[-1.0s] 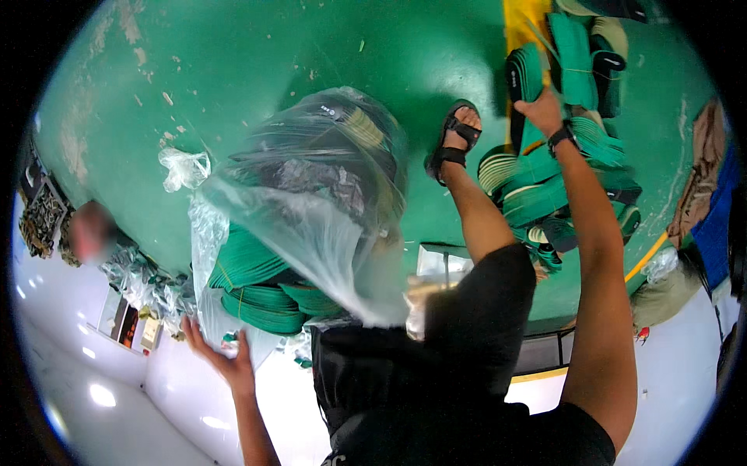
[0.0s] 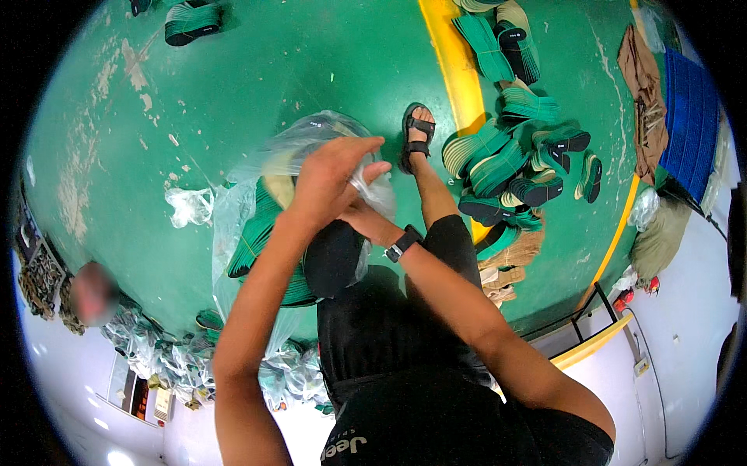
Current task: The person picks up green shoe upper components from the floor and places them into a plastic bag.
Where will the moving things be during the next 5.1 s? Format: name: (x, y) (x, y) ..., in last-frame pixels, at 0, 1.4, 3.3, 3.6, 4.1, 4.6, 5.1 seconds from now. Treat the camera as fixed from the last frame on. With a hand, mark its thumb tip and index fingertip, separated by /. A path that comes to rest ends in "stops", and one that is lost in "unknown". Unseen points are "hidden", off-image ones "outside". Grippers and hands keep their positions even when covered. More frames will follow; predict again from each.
clear plastic bag of green insoles: (292, 216) (298, 241) (321, 198) (302, 213) (284, 259) (281, 299) (283, 289)
bundle of green and black insoles: (329, 250) (316, 272) hidden hidden hidden hidden hidden
bundle of green, black and beige insoles: (533, 189) (533, 189) (530, 186) (535, 184) (382, 304) (290, 279) (281, 266)
left hand: (382, 171)/(378, 146) (282, 338)/(251, 349) (282, 302)/(279, 307) (259, 334)/(267, 341) (251, 356)/(251, 335) (247, 358)/(240, 339) (261, 357)/(264, 345)
right hand: (333, 210)/(327, 193) (377, 275)/(384, 284) (545, 188)/(536, 186) (542, 187)/(540, 184) (377, 353)/(391, 303) (278, 307)/(271, 277) (247, 304)/(252, 267)

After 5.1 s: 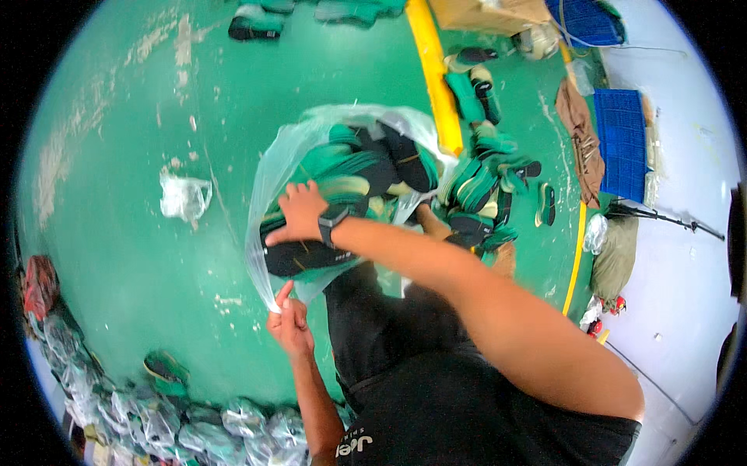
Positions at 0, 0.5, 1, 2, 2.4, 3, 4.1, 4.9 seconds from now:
clear plastic bag of green insoles: (344, 192) (351, 193) (325, 241) (295, 406) (284, 420) (245, 462) (197, 460) (203, 464)
left hand: (286, 304)/(292, 290) (307, 292)/(320, 303) (327, 327)/(337, 335) (305, 433)/(310, 429) (299, 443)/(303, 438) (255, 460)/(258, 458) outside outside
right hand: (274, 242)/(288, 204) (423, 170)/(431, 170) (429, 225)/(438, 238) (369, 383)/(375, 384) (334, 414)/(339, 413) outside (181, 458)/(179, 452) outside/(197, 465)

